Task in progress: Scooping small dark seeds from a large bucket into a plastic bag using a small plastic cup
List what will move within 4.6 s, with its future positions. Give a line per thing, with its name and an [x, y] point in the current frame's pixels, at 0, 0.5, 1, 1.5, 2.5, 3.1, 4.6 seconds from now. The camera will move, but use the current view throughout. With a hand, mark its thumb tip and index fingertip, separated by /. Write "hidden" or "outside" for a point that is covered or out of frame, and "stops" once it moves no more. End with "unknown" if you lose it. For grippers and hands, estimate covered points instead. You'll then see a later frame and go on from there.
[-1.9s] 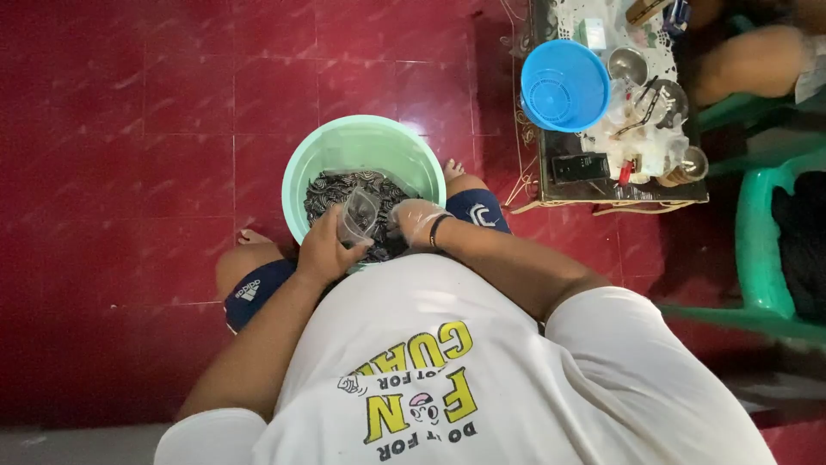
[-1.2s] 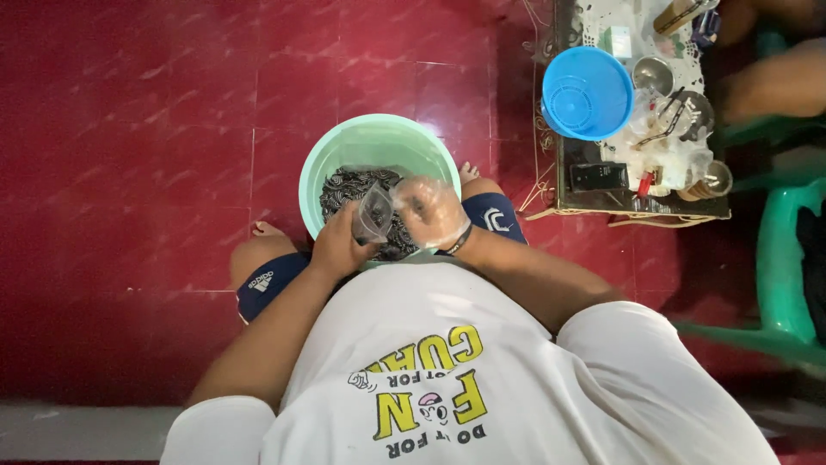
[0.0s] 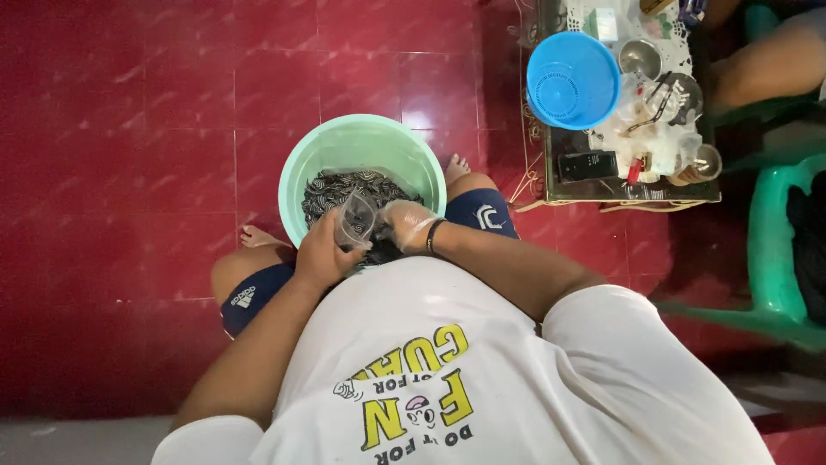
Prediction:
right hand: [379, 233]/[380, 227] [380, 226]/[378, 221] [369, 224]/[370, 219] [387, 197]/[380, 192] [401, 240]/[404, 240] [414, 236]/[410, 236] [409, 222]/[414, 227]

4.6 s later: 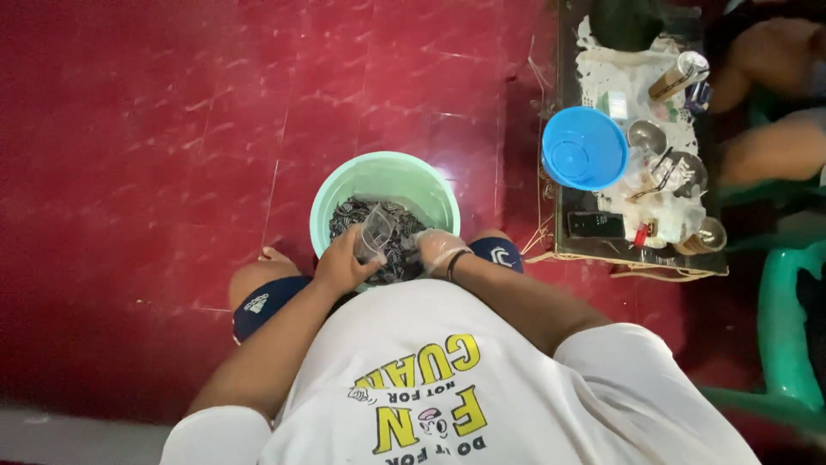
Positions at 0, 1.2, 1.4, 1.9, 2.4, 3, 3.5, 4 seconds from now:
right hand: [422, 250]/[426, 256] [399, 241]/[400, 235] [408, 266]/[411, 256] [425, 268]/[419, 267] [412, 264]/[408, 264] [413, 259]/[416, 265] [412, 243]/[409, 242] [385, 230]/[383, 224]

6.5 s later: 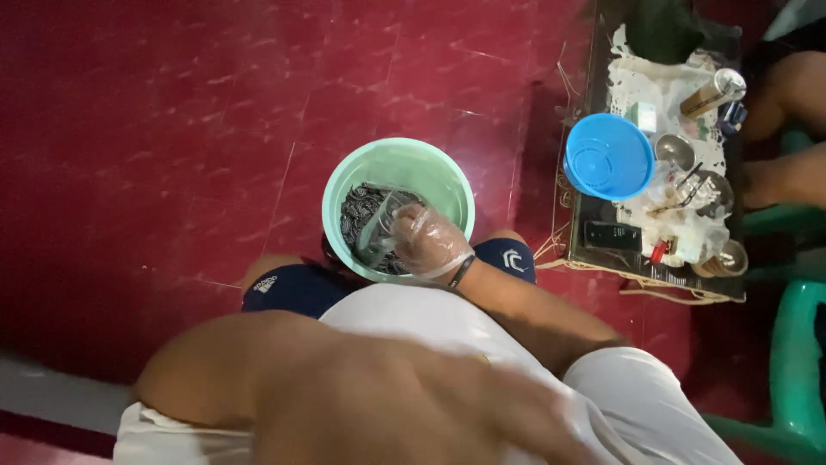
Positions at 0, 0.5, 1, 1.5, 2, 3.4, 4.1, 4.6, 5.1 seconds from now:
left hand: outside [406, 249]/[383, 199] [386, 234]/[367, 194] [389, 242]/[373, 210] [384, 247]/[379, 219] [391, 252]/[385, 211] [410, 259]/[391, 229] [399, 257]/[394, 232] [399, 257]/[393, 231]
right hand: [399, 239]/[397, 230] [389, 252]/[382, 250] [411, 245]/[417, 243] [425, 253]/[430, 258] [431, 250]/[433, 253] [423, 215]/[410, 202] [396, 249]/[401, 232] [425, 244]/[430, 246] [426, 235]/[430, 235]

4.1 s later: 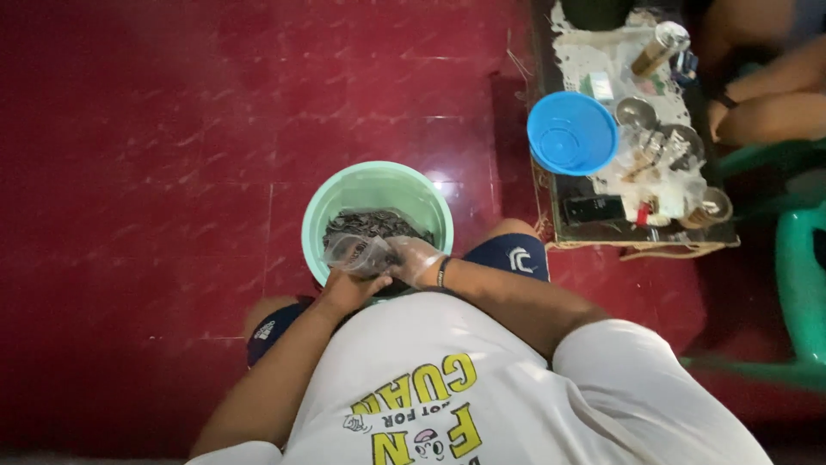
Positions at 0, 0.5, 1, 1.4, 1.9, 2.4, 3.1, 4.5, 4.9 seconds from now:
right hand: [378, 270]/[380, 251] [406, 258]/[413, 258] [404, 249]/[410, 248] [401, 240]/[393, 234] [376, 239]/[369, 238] [374, 252]/[371, 243] [398, 224]/[396, 229] [408, 265]/[404, 266] [399, 228]/[393, 223]

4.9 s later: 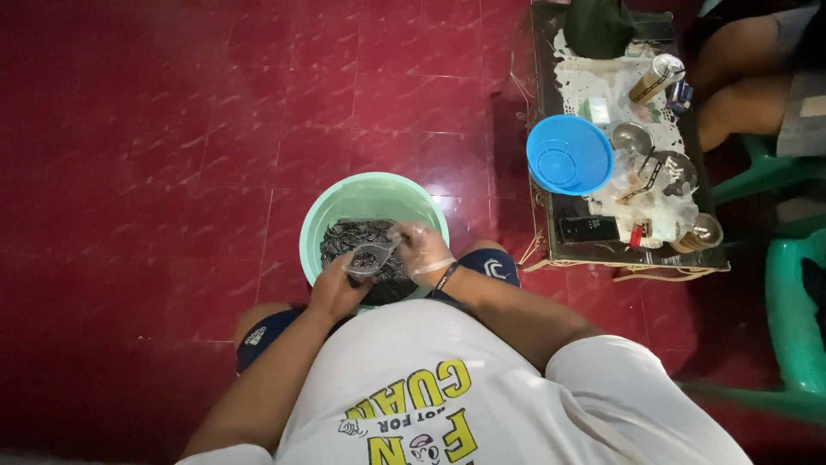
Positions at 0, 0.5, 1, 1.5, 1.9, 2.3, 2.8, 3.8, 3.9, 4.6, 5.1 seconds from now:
right hand: [397, 240]/[391, 235] [386, 246]/[366, 246] [400, 281]/[409, 285] [391, 272]/[390, 273] [395, 266]/[396, 265] [383, 266]/[391, 266] [395, 233]/[389, 227] [387, 259]/[394, 261] [391, 280]/[399, 279] [405, 280]/[409, 283] [399, 277]/[400, 281]

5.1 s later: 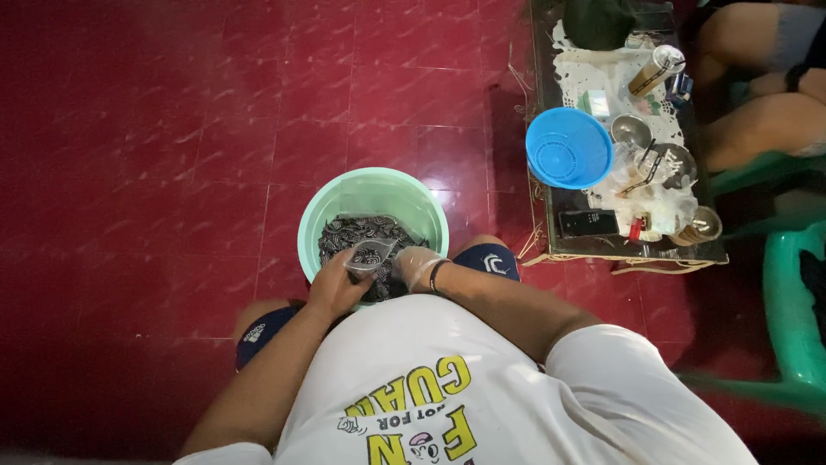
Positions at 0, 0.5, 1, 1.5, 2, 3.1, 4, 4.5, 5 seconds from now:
right hand: [399, 272]/[399, 275] [393, 245]/[389, 237] [382, 249]/[373, 243] [382, 251]/[370, 252] [384, 252]/[375, 253] [402, 274]/[404, 279] [404, 263]/[404, 269] [399, 217]/[393, 229] [376, 250]/[365, 250]

